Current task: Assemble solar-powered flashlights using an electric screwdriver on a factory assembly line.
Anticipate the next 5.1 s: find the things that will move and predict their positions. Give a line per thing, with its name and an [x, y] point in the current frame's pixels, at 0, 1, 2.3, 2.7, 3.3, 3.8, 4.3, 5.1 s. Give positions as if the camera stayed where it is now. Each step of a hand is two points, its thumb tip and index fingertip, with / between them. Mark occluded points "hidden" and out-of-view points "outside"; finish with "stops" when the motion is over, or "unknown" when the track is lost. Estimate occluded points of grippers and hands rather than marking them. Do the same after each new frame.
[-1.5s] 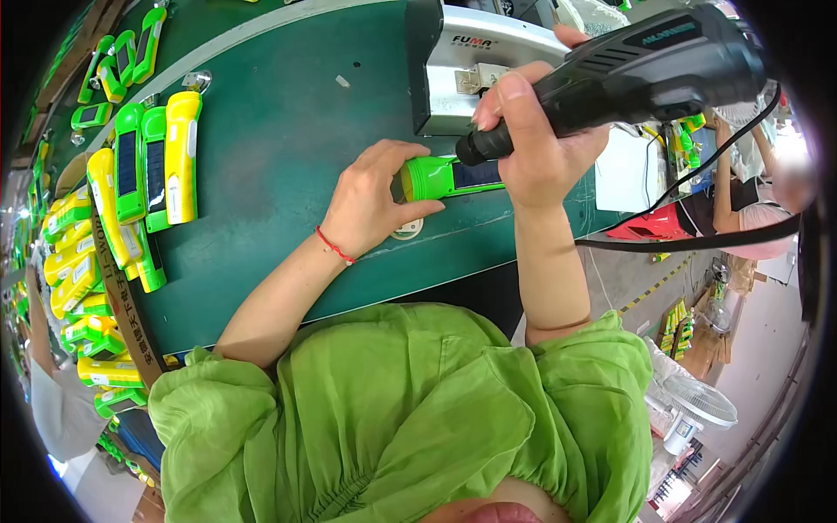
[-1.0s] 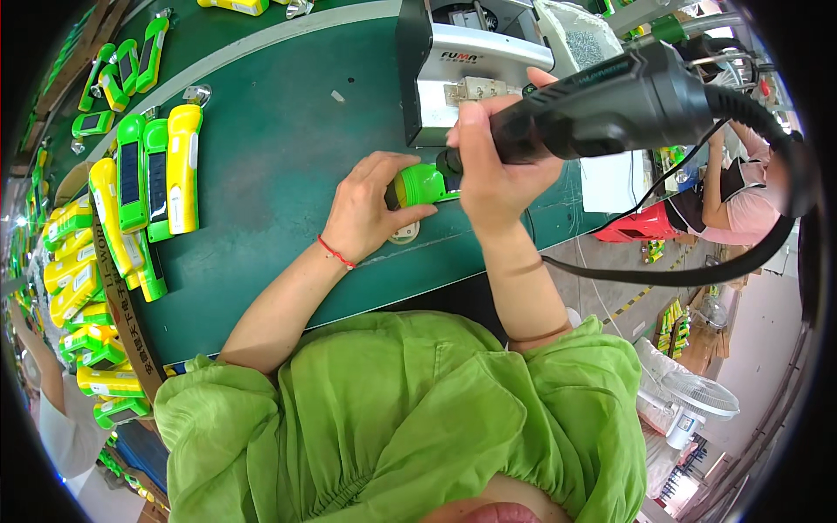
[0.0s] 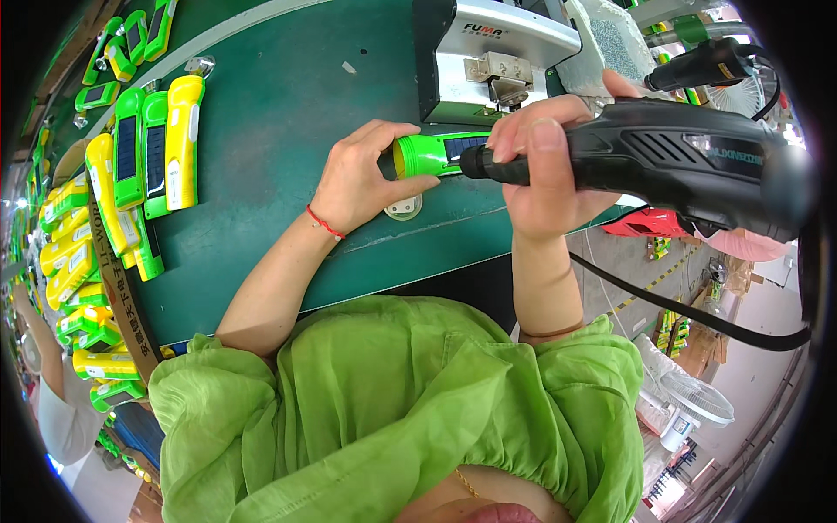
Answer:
black electric screwdriver: [641, 157] [583, 91] [622, 185] [616, 174] [612, 159] [616, 177] [610, 171] [633, 176]
green and yellow solar flashlight: [455, 154] [448, 153] outside stops
pair of green and yellow flashlights: hidden outside outside outside [85, 159] [101, 166] [100, 183] hidden
green and yellow solar flashlight: [161, 26] [161, 26] [161, 26] [161, 26] [161, 26] [161, 26] [161, 26] outside
left hand: [427, 181]/[420, 130] [424, 186]/[423, 142] outside outside [117, 184]/[67, 149] [154, 168]/[107, 127] [153, 138]/[107, 120] outside
right hand: [540, 122]/[611, 67] [472, 104]/[537, 60] [551, 166]/[601, 137] [548, 156]/[593, 126] [545, 149]/[593, 103] [552, 172]/[592, 121] [544, 162]/[589, 112] [559, 161]/[610, 124]

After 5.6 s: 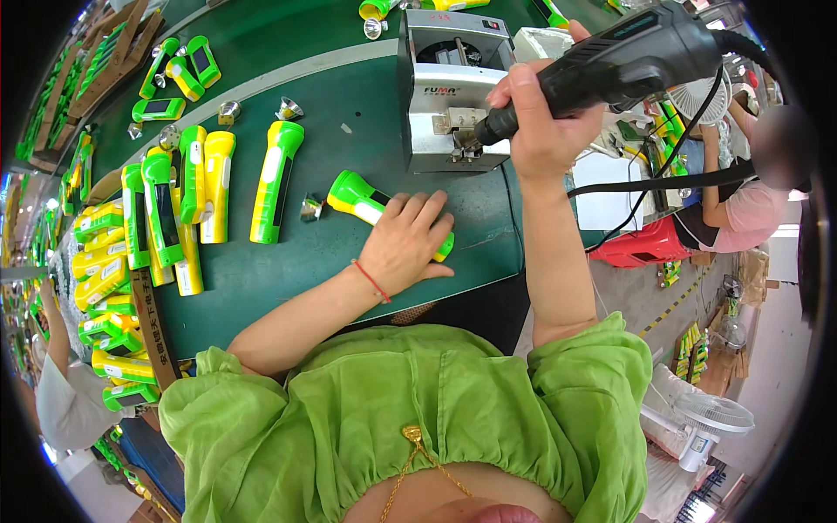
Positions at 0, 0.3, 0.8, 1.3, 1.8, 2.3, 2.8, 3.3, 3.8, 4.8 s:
black electric screwdriver: [604, 68] [545, 54] [574, 102] [545, 125] [545, 132] [559, 145] [614, 116] [581, 125] [576, 180] [585, 85]
left hand: [445, 267]/[449, 224] [422, 257]/[426, 209] [450, 226]/[438, 194] [447, 228]/[432, 195] [449, 231]/[437, 195] [451, 233]/[440, 195] [431, 216]/[417, 181] stops
right hand: [519, 71]/[570, 26] [481, 60]/[507, 24] [497, 115]/[532, 76] [471, 137]/[512, 105] [468, 144]/[514, 105] [476, 150]/[526, 112] [550, 91]/[603, 55] [497, 126]/[543, 77] [494, 163]/[549, 117] [511, 79]/[553, 34]

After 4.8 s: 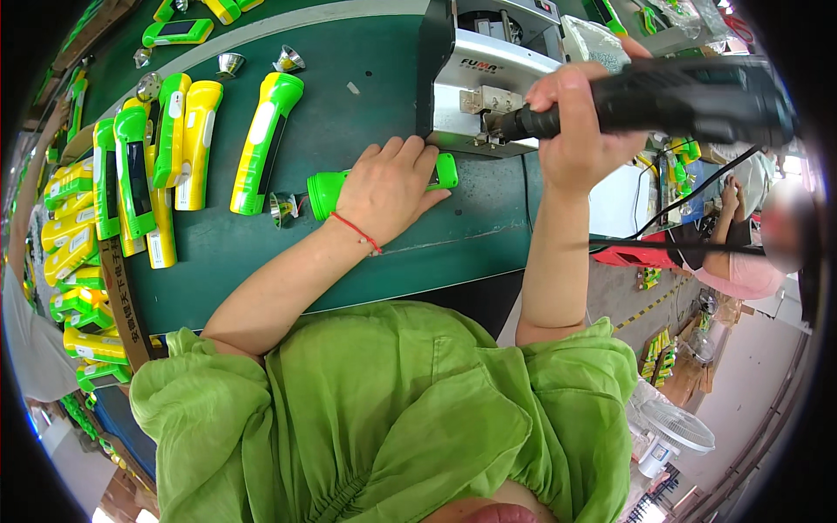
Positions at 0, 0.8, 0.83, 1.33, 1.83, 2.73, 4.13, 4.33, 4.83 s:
black electric screwdriver: [647, 105] [598, 198] [598, 200] [585, 216] [643, 181] [611, 128] [669, 150] [644, 104] [594, 217]
green and yellow solar flashlight: [383, 183] [384, 185] [383, 186] [383, 190] [385, 196] [455, 196] [451, 180] stops
left hand: [440, 196]/[433, 156] [440, 196]/[434, 159] [440, 196]/[433, 159] [436, 200]/[432, 161] [443, 214]/[440, 171] [425, 225]/[419, 175] [410, 210]/[409, 161] stops
right hand: [570, 74]/[623, 39] [504, 161]/[565, 130] [501, 162]/[563, 132] [480, 174]/[545, 131] [578, 163]/[630, 115] [526, 115]/[577, 66] [610, 98]/[671, 83] [578, 73]/[628, 39] [504, 179]/[583, 127]

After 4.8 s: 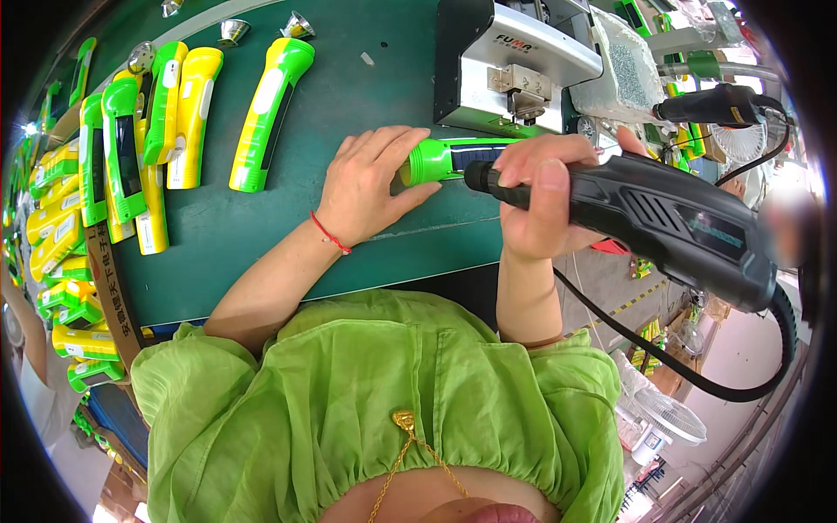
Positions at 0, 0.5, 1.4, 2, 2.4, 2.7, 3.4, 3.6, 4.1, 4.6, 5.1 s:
black electric screwdriver: [634, 212] [626, 234] [689, 274] [697, 214] [679, 233] [658, 225] [702, 245] [698, 271] [661, 266] [581, 278] [716, 317]
green and yellow solar flashlight: [464, 158] [465, 160] [414, 154] [422, 183] [421, 185] [423, 184] [450, 181] [472, 183] [460, 163] [462, 169] [330, 176]
left hand: [429, 186]/[428, 133] [427, 192]/[426, 137] [374, 185]/[374, 145] [397, 215]/[413, 195] [397, 215]/[414, 199] [399, 217]/[415, 202] [388, 214]/[403, 164] [400, 208]/[421, 158] [410, 199]/[421, 148] [414, 204]/[424, 154] [285, 203]/[272, 169]
right hand: [550, 165]/[624, 121] [496, 187]/[583, 139] [626, 205]/[674, 173] [610, 144]/[661, 125] [587, 164]/[637, 145] [562, 160]/[618, 146] [602, 166]/[657, 128] [634, 224]/[690, 164] [587, 201]/[661, 142] [491, 187]/[567, 142] [637, 236]/[687, 188]

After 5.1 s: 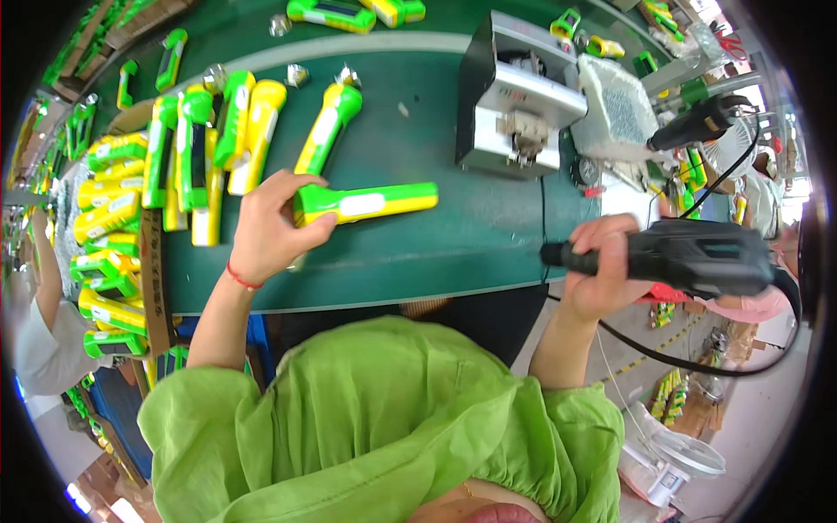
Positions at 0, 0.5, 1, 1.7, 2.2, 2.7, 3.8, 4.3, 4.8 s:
black electric screwdriver: [667, 256] [628, 219] [683, 168] [680, 108] stops
green and yellow solar flashlight: [368, 203] [461, 5] outside stops
green and yellow solar flashlight: [327, 128] [327, 128] [327, 128] [327, 128] [327, 128] [316, 140] [298, 146] [298, 146] hidden
bunch of green and yellow flashlights: [360, 12] [360, 12] [360, 12] [360, 12] [360, 12] [360, 12] [389, 27] [347, 97] [369, 102]
left hand: [331, 217]/[322, 189] [459, 7]/outside [383, 254]/[393, 215] [377, 248]/[383, 209] [384, 255]/[385, 215] [344, 167]/[358, 128] [382, 26]/[367, 29] [388, 151]/[364, 86] [390, 154]/[378, 122]
right hand: [612, 233]/[658, 191] [548, 214]/[596, 182] [593, 159]/[629, 153] [632, 106]/[648, 115] [505, 211]/[523, 188] [337, 53]/[356, 27] [380, 29]/[432, 21] [383, 112]/[408, 107] [366, 2]/outside

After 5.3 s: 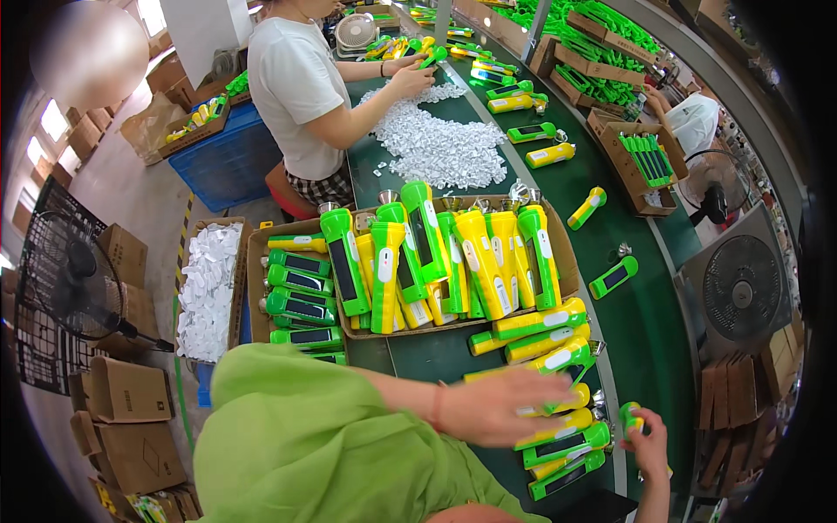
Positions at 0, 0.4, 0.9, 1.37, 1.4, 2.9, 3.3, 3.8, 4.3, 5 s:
green and yellow solar flashlight: [633, 421] [580, 443] [533, 446] stops
cardboard tray full of flashlights: [445, 264] [445, 264] [450, 267] [485, 197] [499, 195] [684, 399] stops
left hand: [530, 427]/[557, 417] [311, 209]/[298, 190] [342, 243]/[368, 246] [358, 161]/[384, 166] [368, 150]/[395, 157] [527, 409]/[547, 396] [520, 403]/[534, 394] [521, 400]/[533, 393] [522, 398]/[535, 392] [546, 406]/[554, 400]
right hand: [632, 433]/[636, 415] [537, 489]/[549, 463] [573, 278]/[582, 274] [608, 238]/[613, 245] [619, 240]/[623, 247] [743, 391]/[759, 384] [750, 389]/[756, 383] [753, 387]/[768, 382] [748, 380]/[756, 372] unknown

